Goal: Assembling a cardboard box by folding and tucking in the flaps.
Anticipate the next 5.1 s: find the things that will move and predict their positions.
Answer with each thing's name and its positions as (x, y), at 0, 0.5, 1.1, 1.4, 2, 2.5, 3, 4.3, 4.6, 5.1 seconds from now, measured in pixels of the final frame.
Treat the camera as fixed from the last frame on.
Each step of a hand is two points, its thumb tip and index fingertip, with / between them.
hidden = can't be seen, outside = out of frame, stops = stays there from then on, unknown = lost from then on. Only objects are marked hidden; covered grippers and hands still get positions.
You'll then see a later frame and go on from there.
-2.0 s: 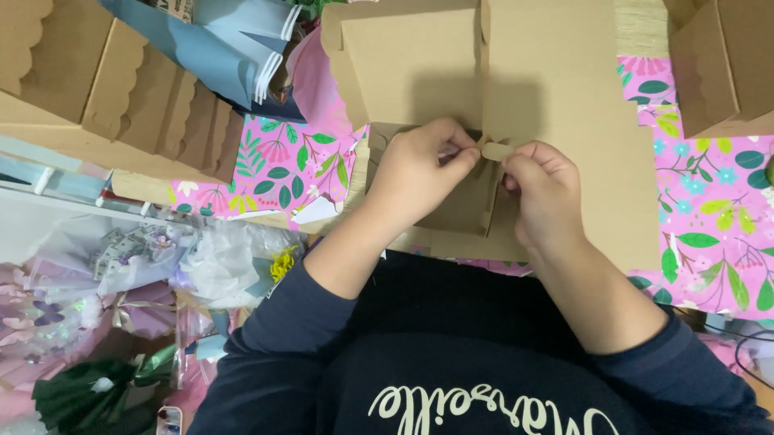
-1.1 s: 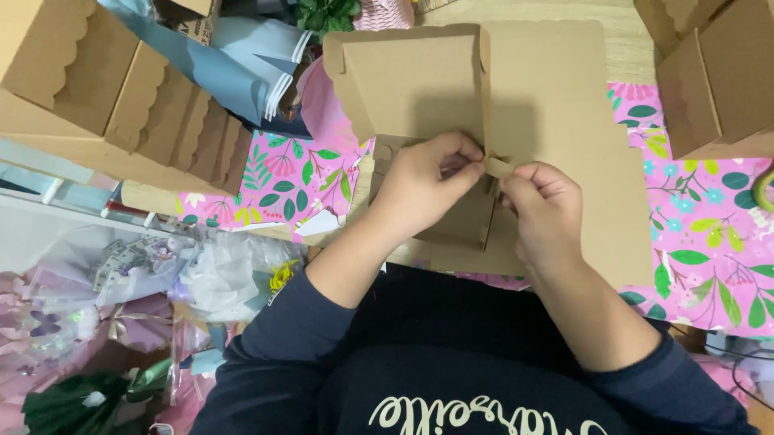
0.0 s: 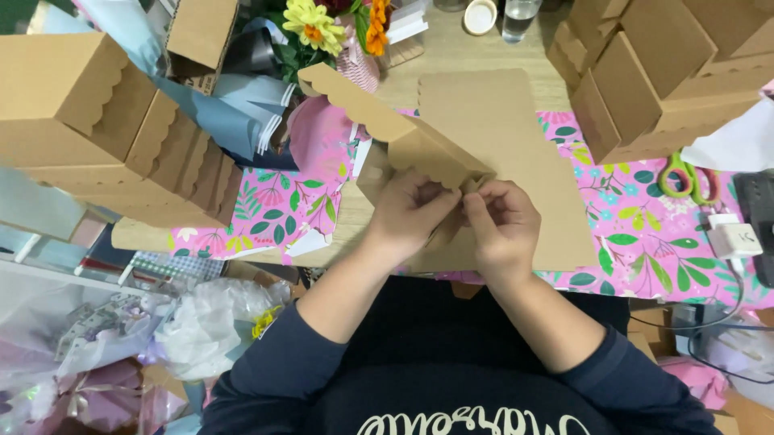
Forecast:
brown cardboard box with scalloped lid: (414, 160) (427, 151) (435, 172) (482, 141) (483, 161) (457, 176) (460, 149) (496, 105) (484, 144) (490, 146)
left hand: (458, 193)/(456, 190) (484, 190)/(476, 171) (499, 225)/(484, 236) (508, 233)/(510, 196) (420, 174)/(415, 152) (408, 154)/(414, 150) (406, 116)/(416, 97) (437, 56)/(406, 66) (488, 75)/(502, 17) (466, 44)/(477, 43)
right hand: (473, 194)/(474, 195) (490, 186)/(512, 176) (499, 197)/(523, 177) (486, 194)/(469, 201) (521, 175)/(517, 192) (487, 166)/(512, 174) (512, 133)/(518, 148) (545, 37)/(529, 31) (516, 95)/(525, 110) (515, 76)/(510, 86)

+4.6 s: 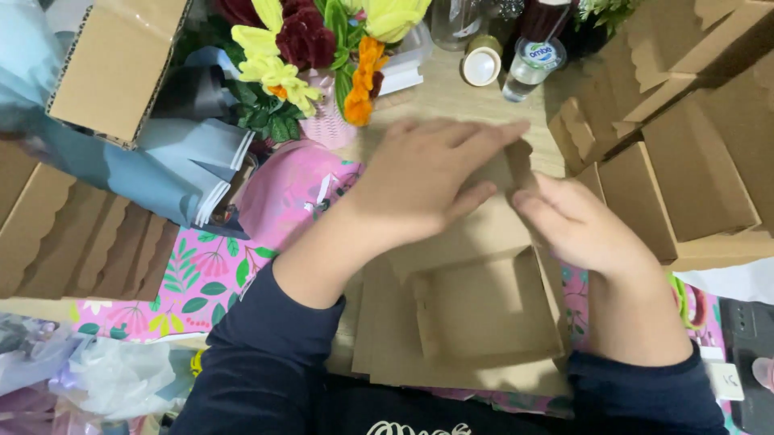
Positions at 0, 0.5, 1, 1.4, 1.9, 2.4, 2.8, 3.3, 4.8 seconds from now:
brown cardboard box with scalloped lid: (478, 254) (483, 255) (489, 259) (498, 236) (486, 237) (482, 230) (481, 230) (481, 230) (493, 219)
left hand: (495, 187)/(521, 124) (472, 139)/(485, 141) (482, 157)/(490, 168) (523, 158)/(535, 142) (524, 178)/(515, 178) (528, 194)/(521, 186) (531, 197)/(524, 192) (528, 200)/(521, 197) (524, 197)/(537, 188)
right hand: (518, 195)/(526, 213) (520, 171)/(513, 182) (534, 173)/(531, 179) (571, 159)/(570, 163) (558, 182)/(562, 193) (553, 185)/(555, 187) (556, 193)/(557, 190) (555, 193)/(553, 195) (569, 188)/(569, 191)

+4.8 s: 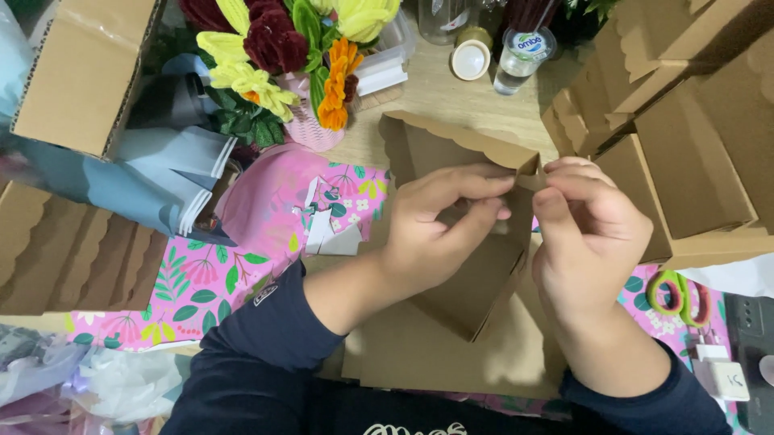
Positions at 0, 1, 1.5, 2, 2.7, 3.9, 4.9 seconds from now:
brown cardboard box with scalloped lid: (466, 224) (462, 194) (467, 194) (459, 187) (475, 169) (500, 182) (489, 180)
left hand: (496, 200)/(507, 191) (502, 237)/(517, 185) (488, 199)/(496, 154) (489, 194)/(503, 156) (490, 204)/(506, 179) (411, 143)/(433, 106) (491, 176)/(482, 162)
right hand: (542, 188)/(545, 191) (532, 186)/(539, 187) (508, 182)/(519, 170) (511, 181)/(514, 170) (497, 186)/(545, 158) (598, 137)/(620, 88) (537, 174)/(516, 180)

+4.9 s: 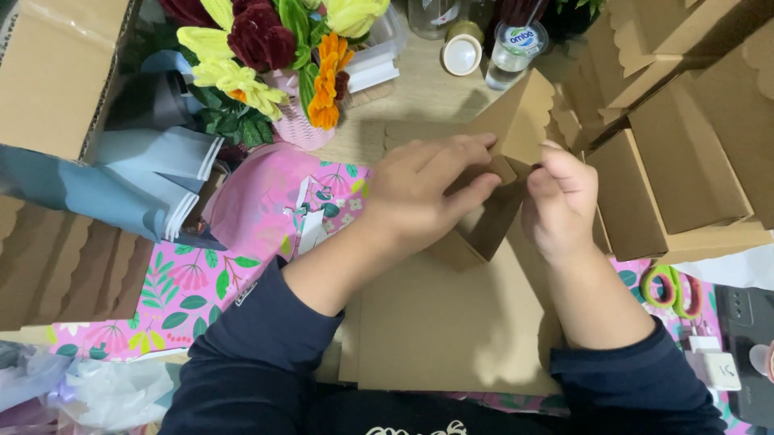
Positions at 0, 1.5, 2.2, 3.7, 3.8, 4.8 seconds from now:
brown cardboard box with scalloped lid: (490, 175) (493, 172) (484, 167) (467, 155) (469, 156) (457, 162)
left hand: (491, 171)/(483, 157) (495, 178)/(492, 173) (502, 201)/(487, 195) (481, 110)/(466, 107) (479, 115)/(466, 109) (455, 104)/(444, 115)
right hand: (538, 169)/(516, 175) (515, 173)/(517, 180) (516, 185)/(521, 198) (498, 123)/(499, 126) (494, 127)/(498, 128) (476, 127)/(477, 121)

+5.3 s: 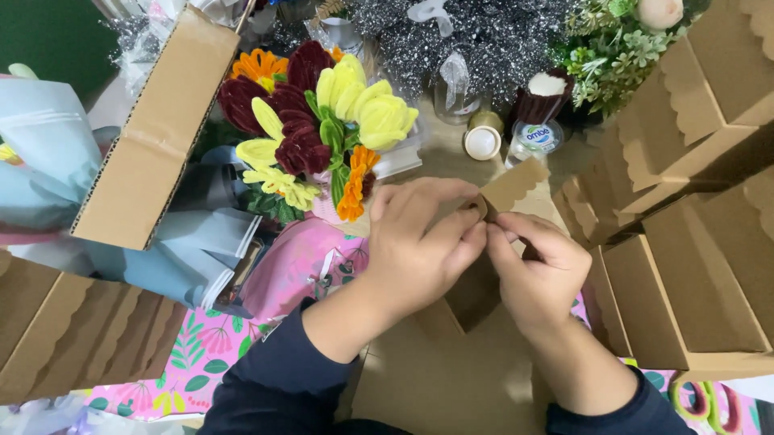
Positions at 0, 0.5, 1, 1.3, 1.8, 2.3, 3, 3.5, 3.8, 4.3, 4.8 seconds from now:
brown cardboard box with scalloped lid: (472, 248) (473, 227) (478, 222) (483, 223) (498, 220) (499, 221) (552, 218) (513, 199) (501, 208) (476, 202) (449, 189)
left hand: (481, 215)/(472, 225) (482, 213)/(471, 219) (481, 206)/(474, 203) (492, 214)/(490, 208) (497, 220)/(495, 218) (498, 225)/(502, 217) (481, 254)/(489, 215) (427, 249)/(433, 235) (425, 256)/(428, 215) (408, 263)/(402, 251) (404, 262)/(397, 256)
right hand: (494, 226)/(497, 221) (493, 225)/(496, 203) (501, 219)/(498, 198) (503, 215)/(506, 203) (500, 220)/(510, 227) (505, 217)/(507, 214) (483, 246)/(479, 246) (453, 253)/(445, 241) (439, 254)/(434, 242) (419, 259)/(419, 252) (412, 260)/(414, 251)

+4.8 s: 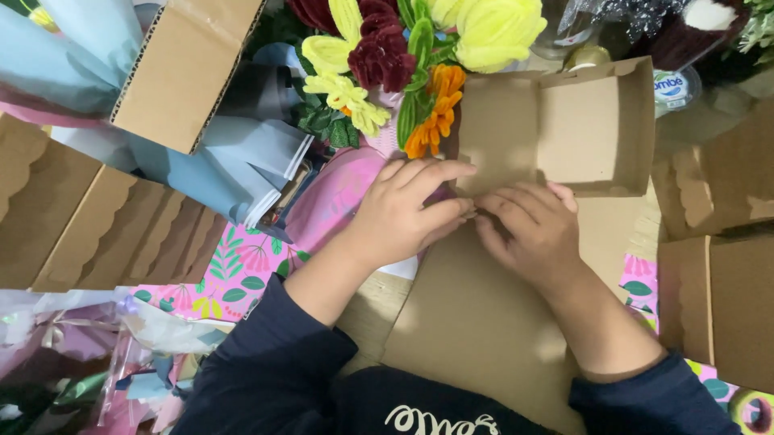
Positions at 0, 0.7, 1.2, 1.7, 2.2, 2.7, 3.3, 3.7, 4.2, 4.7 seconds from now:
brown cardboard box with scalloped lid: (547, 135) (537, 133) (553, 164) (548, 167) (544, 165) (544, 166) (541, 160) (540, 156) (554, 217) (514, 238)
left hand: (472, 213)/(465, 205) (469, 217)/(459, 211) (467, 252)/(460, 246) (467, 247)/(462, 242) (470, 245)/(463, 242) (466, 249)/(463, 245) (457, 199)/(452, 178) (451, 195)/(439, 160) (462, 256)/(453, 249) (412, 284)/(427, 280)
right hand: (477, 212)/(482, 203) (476, 213)/(485, 211) (486, 249)/(488, 245) (485, 251)/(482, 242) (484, 250)/(484, 246) (485, 260)/(486, 254) (488, 253)/(487, 248) (487, 248)/(483, 230) (648, 275)/(622, 275) (681, 367)/(614, 277)

